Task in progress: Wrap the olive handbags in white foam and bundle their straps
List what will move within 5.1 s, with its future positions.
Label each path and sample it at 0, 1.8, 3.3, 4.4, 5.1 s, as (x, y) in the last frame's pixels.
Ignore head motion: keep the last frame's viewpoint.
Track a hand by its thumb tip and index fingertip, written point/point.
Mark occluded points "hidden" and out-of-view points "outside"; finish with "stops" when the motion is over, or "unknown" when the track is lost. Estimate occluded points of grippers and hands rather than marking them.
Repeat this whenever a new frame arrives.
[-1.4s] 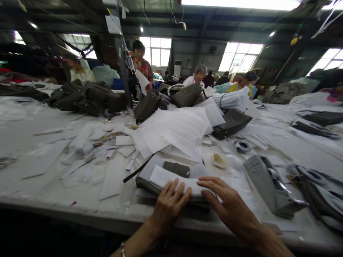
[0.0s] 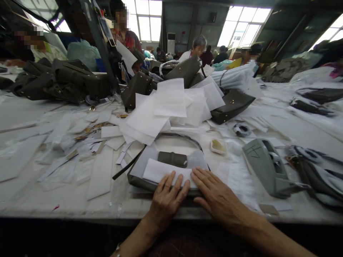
olive handbag stack with white foam: (167, 172) (167, 166) (168, 166) (169, 163) (167, 170)
left hand: (183, 195)/(190, 183) (183, 177)/(187, 168) (179, 182)/(189, 172) (168, 176)/(182, 166) (179, 185)/(186, 174)
right hand: (201, 192)/(190, 175) (194, 170)/(189, 168) (286, 202)/(296, 212) (213, 190)/(216, 185) (191, 230)/(196, 244)

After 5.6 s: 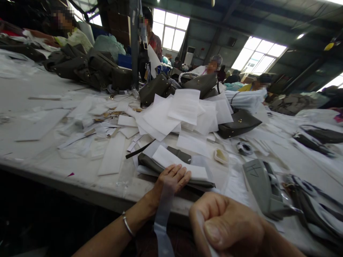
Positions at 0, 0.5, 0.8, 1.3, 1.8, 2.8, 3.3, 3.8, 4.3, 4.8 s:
olive handbag stack with white foam: (176, 167) (175, 165) (176, 164) (175, 163) (178, 160) (179, 161) (178, 160) (178, 160) (180, 165) (182, 157)
long translucent white strip: (163, 218) (198, 179) (191, 179) (186, 176) (183, 162) hidden hidden hidden (194, 196) (199, 193)
left hand: (184, 182)/(191, 174) (183, 180)/(192, 171) (185, 181)/(196, 176) (181, 177)/(190, 169) (166, 167)/(180, 160) (168, 169)/(181, 163) (168, 170)/(180, 164) (177, 170)/(186, 163) (187, 182)/(195, 174) (186, 167)/(197, 157)
right hand: (206, 227)/(206, 245) (194, 149)/(193, 150) (191, 150)/(191, 151) (197, 146)/(196, 147) (199, 144)/(200, 142) unknown

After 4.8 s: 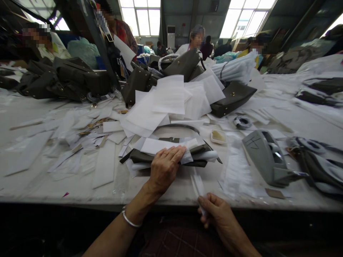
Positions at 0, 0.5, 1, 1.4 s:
long translucent white strip: (196, 182) (193, 195) (194, 197) (194, 197)
left hand: (176, 160)/(185, 148) (188, 174)/(195, 164) (186, 174)/(193, 164) (186, 174)/(192, 167)
right hand: (198, 197)/(201, 209) (193, 209)/(199, 221) (205, 171)/(199, 167) (204, 185)/(193, 177)

